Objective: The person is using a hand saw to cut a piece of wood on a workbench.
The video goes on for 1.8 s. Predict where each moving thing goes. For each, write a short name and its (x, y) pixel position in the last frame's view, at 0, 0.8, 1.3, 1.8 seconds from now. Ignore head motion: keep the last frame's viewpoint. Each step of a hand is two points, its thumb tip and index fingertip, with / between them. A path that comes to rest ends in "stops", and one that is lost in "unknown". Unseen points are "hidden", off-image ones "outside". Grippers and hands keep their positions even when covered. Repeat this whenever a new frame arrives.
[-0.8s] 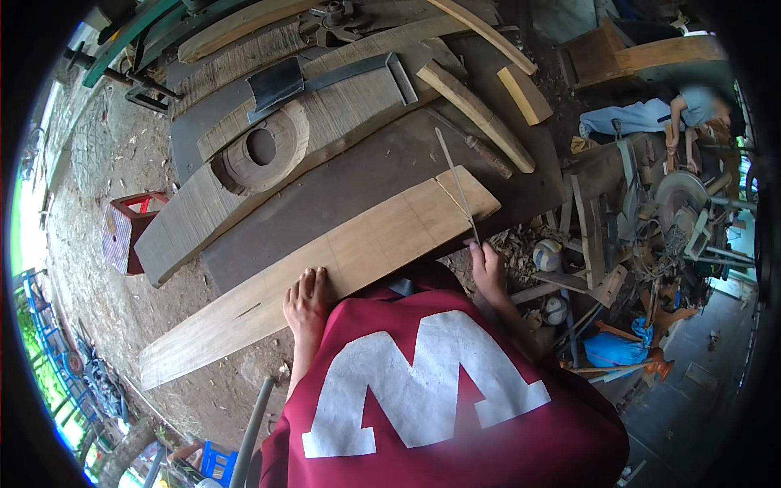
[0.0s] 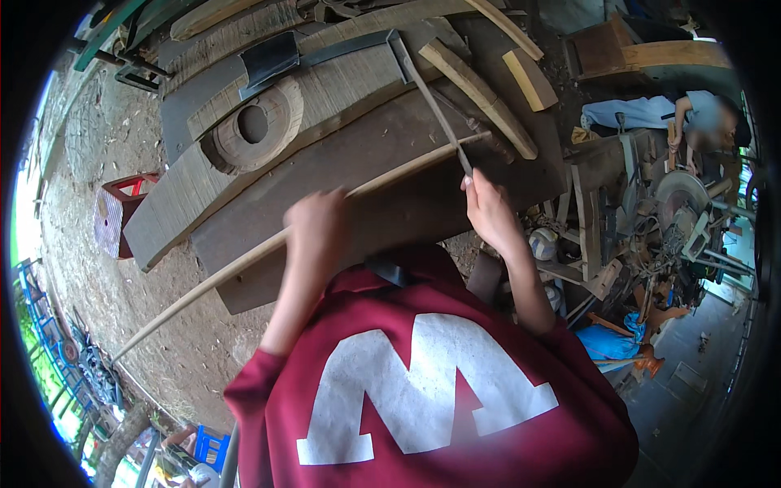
long light wooden plank: (305, 224) (330, 205) (330, 215) (327, 205)
metal-framed hand saw: (434, 107) (429, 113) (429, 118) (685, 217)
left hand: (339, 210)/(343, 199) (401, 174)/(387, 174) (401, 180)/(388, 185) (399, 165)/(394, 167)
right hand: (468, 180)/(469, 187) (455, 185)/(459, 192) (456, 194)/(460, 202) (623, 205)/(606, 193)

